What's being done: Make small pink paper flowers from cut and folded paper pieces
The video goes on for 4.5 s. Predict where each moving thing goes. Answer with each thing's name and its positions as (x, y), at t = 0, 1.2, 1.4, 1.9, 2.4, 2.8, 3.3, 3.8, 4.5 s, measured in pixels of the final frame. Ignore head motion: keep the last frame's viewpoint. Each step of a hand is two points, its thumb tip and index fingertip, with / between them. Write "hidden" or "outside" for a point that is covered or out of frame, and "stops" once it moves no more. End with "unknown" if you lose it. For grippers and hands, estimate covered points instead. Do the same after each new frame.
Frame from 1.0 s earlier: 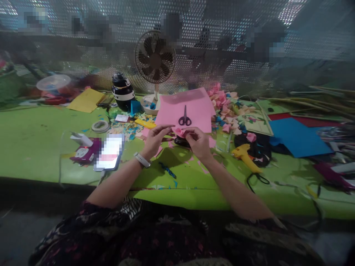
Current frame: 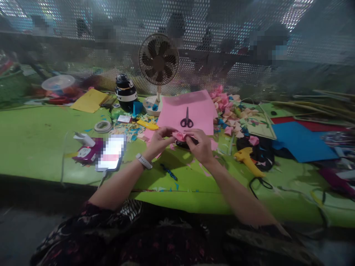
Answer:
left hand: (177, 139)/(178, 133) (179, 137)/(178, 135) (179, 138)/(178, 135) (178, 138)/(178, 135) (177, 139)/(179, 135) (176, 139)/(179, 134) (173, 138)/(180, 135) (175, 141)/(179, 140) (177, 142)/(179, 143)
right hand: (186, 136)/(183, 136) (190, 133)/(189, 130) (189, 134)/(188, 131) (189, 134)/(189, 132) (189, 135)/(188, 132) (187, 138)/(185, 133) (186, 139)/(179, 135) (184, 141)/(179, 139) (183, 142)/(178, 143)

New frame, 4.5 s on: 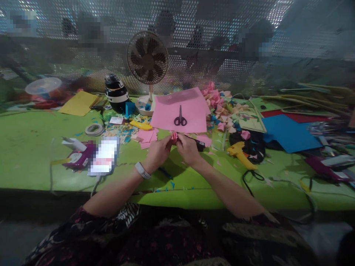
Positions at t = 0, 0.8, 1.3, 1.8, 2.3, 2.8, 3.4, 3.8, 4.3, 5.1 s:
folded pink paper flower: (174, 137) (173, 132) (172, 132) (175, 129) (171, 132) stops
left hand: (171, 140)/(173, 141) (170, 146)/(175, 127) (171, 136)/(169, 128) (164, 126)/(163, 125) (171, 133)/(168, 133) (167, 129)/(165, 131) (167, 136)/(168, 129) (169, 134)/(170, 132) (168, 134)/(170, 130) (158, 124)/(161, 124)
right hand: (177, 140)/(172, 141) (174, 141)/(168, 139) (176, 137)/(175, 136) (177, 133)/(179, 133) (178, 136)/(174, 134) stops

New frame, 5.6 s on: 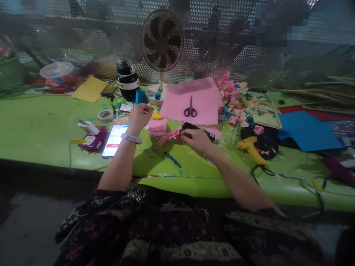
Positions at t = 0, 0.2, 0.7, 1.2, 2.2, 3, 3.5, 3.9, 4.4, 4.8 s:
folded pink paper flower: (174, 134) (176, 135) (177, 138) (179, 138) (179, 138) (179, 138) (179, 138) (186, 137) (182, 132) (182, 131)
small pink paper piece: hidden hidden hidden (163, 129) (172, 113) (181, 120) (182, 124) hidden hidden hidden
left hand: (152, 114)/(152, 113) (164, 136)/(161, 134) (161, 141)/(163, 139) (160, 139)/(163, 135) (173, 115)/(170, 103) (185, 126)/(181, 107) (182, 125)/(180, 130) (181, 140)/(180, 143) (174, 133)/(176, 136) (175, 134)/(177, 135)
right hand: (182, 137)/(179, 138) (181, 136)/(179, 139) (181, 135)/(180, 136) (196, 125)/(195, 125) (183, 130)/(183, 132) (184, 129)/(184, 131) (191, 124)/(189, 126) (195, 134)/(194, 129) (195, 129)/(196, 124) (196, 128)/(196, 123)

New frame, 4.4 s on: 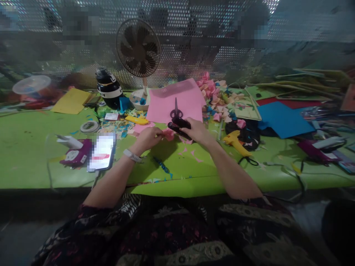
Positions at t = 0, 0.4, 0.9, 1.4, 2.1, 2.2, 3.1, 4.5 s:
folded pink paper flower: (169, 134) (169, 133) (170, 133) (168, 132) (162, 129) stops
black stapler: (181, 128) (182, 127) (188, 133) (186, 136) (171, 137) stops
dark-handled scissors: (176, 109) (176, 109) (176, 109) (176, 109) (175, 110) (175, 111) (175, 121) (169, 128)
small pink paper piece: hidden hidden hidden hidden (159, 126) (159, 125) (158, 123) (156, 118)
left hand: (161, 136)/(164, 138) (163, 137)/(165, 137) (167, 136)/(166, 138) (165, 137)/(167, 139) (161, 124)/(158, 125) (161, 124)/(158, 125) (162, 122)/(160, 124) (160, 121)/(156, 124)
right hand: (182, 130)/(182, 125) (182, 129)/(182, 124) (187, 135)/(186, 131) (184, 138)/(184, 134) (178, 116)/(181, 118) (175, 115)/(181, 116) (176, 129)/(175, 126) (167, 138)/(172, 136)

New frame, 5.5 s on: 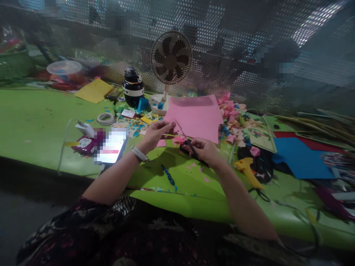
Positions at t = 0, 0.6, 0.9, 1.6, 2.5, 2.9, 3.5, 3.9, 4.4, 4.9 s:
dark-handled scissors: (186, 139) (186, 139) (186, 139) (185, 141) (184, 147) (184, 147) (195, 131) (194, 128) (186, 128) (186, 128)
small pink paper piece: (173, 124) (174, 124) (174, 125) (172, 127) (173, 136) (170, 136) (165, 133) (162, 130) (167, 130) (170, 130)
left hand: (175, 124)/(172, 128) (177, 125)/(173, 130) (178, 126)/(173, 131) (175, 123)/(171, 127) (172, 133)/(178, 126) (170, 129)/(177, 126) (167, 127)/(170, 124) (161, 123)/(165, 119) (166, 123)/(169, 120) (165, 125)/(167, 122)
right hand: (183, 147)/(189, 149) (181, 146)/(188, 149) (182, 146)/(187, 149) (180, 149)/(187, 151) (176, 150)/(184, 155) (176, 148)/(182, 155) (191, 132)/(196, 139) (192, 129)/(198, 134) (167, 134)/(171, 138) (173, 133)/(174, 135)

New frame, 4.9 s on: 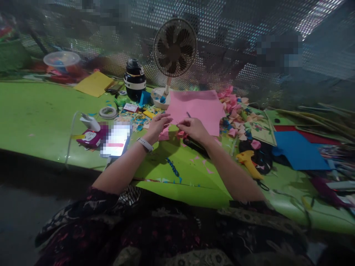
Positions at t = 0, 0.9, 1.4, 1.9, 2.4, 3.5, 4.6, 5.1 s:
small pink paper piece: (174, 124) (181, 123) (181, 124) (171, 114) (179, 120) (185, 125) stops
blue pen-like craft tool: (173, 168) (173, 168) (173, 168) (172, 164) (192, 129) (190, 130) (189, 132) (190, 134)
left hand: (169, 119)/(171, 116) (179, 118)/(178, 119) (180, 123)/(177, 126) (172, 112)/(171, 115) (179, 119)/(178, 121) (187, 127)/(186, 125) (186, 127)/(184, 126) (187, 125)/(182, 127)
right hand: (177, 126)/(178, 129) (187, 126)/(185, 128) (188, 126)/(187, 127) (167, 170)/(173, 164) (190, 135)/(191, 136) (192, 134)/(188, 133) (189, 136)/(186, 135) (186, 136)/(184, 135)

